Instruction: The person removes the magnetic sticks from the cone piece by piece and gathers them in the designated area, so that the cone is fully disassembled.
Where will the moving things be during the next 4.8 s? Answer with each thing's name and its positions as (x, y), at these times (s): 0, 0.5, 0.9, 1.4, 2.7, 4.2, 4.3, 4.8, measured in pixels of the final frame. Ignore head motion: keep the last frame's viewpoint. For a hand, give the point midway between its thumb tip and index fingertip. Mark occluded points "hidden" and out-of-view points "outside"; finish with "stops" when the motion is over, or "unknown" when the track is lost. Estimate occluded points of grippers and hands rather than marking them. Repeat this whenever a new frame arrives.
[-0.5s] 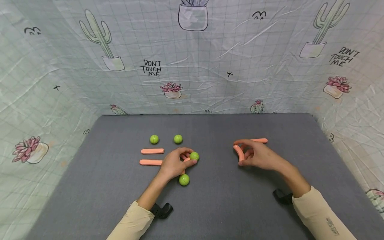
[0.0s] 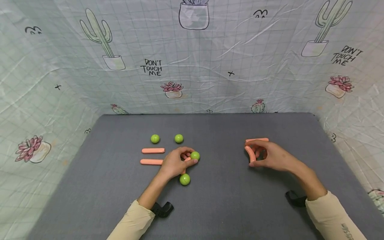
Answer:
curved pink magnetic stick: (251, 154) (260, 155) (265, 155) (265, 157) hidden (264, 159) stops
green magnetic ball: (195, 156) (195, 156) (195, 156) (195, 156) (195, 157) (201, 160) (202, 159) (202, 151)
left hand: (195, 157) (195, 157) (194, 157) (194, 157) (188, 163) stops
right hand: (247, 155) (252, 154) (259, 157) (260, 159) (223, 152) (196, 162) (197, 162) (199, 153)

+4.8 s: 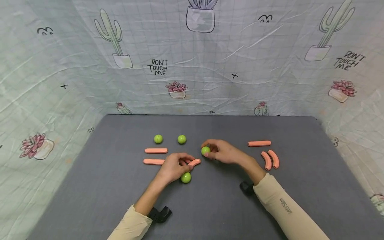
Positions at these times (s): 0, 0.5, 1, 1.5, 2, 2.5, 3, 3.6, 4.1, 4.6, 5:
curved pink magnetic stick: (193, 164) (193, 164) (193, 164) (193, 164) (192, 164) (202, 162) (209, 163) (208, 162) (212, 162) (223, 158) (231, 156)
green magnetic ball: (205, 151) (198, 143) (194, 141) stops
green magnetic ball: (186, 177) (186, 178) (186, 178) (186, 178) (187, 175) (191, 170) (195, 164) (196, 161) stops
right hand: (201, 153) (195, 143) (192, 142) (190, 140) (196, 142) (203, 152) (207, 167) (206, 165) (209, 162) (217, 159) (226, 159)

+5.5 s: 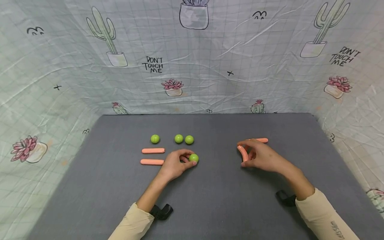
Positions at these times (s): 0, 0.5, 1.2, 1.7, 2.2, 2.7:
curved pink magnetic stick: (244, 153) (253, 153) (255, 156) stops
green magnetic ball: (194, 159) (194, 158) (194, 159) (194, 159) (190, 155) (185, 152)
left hand: (194, 160) (194, 160) (194, 160) (194, 160) (190, 156) (185, 152)
right hand: (238, 156) (247, 154) (249, 157) (248, 158) (248, 153) (245, 151)

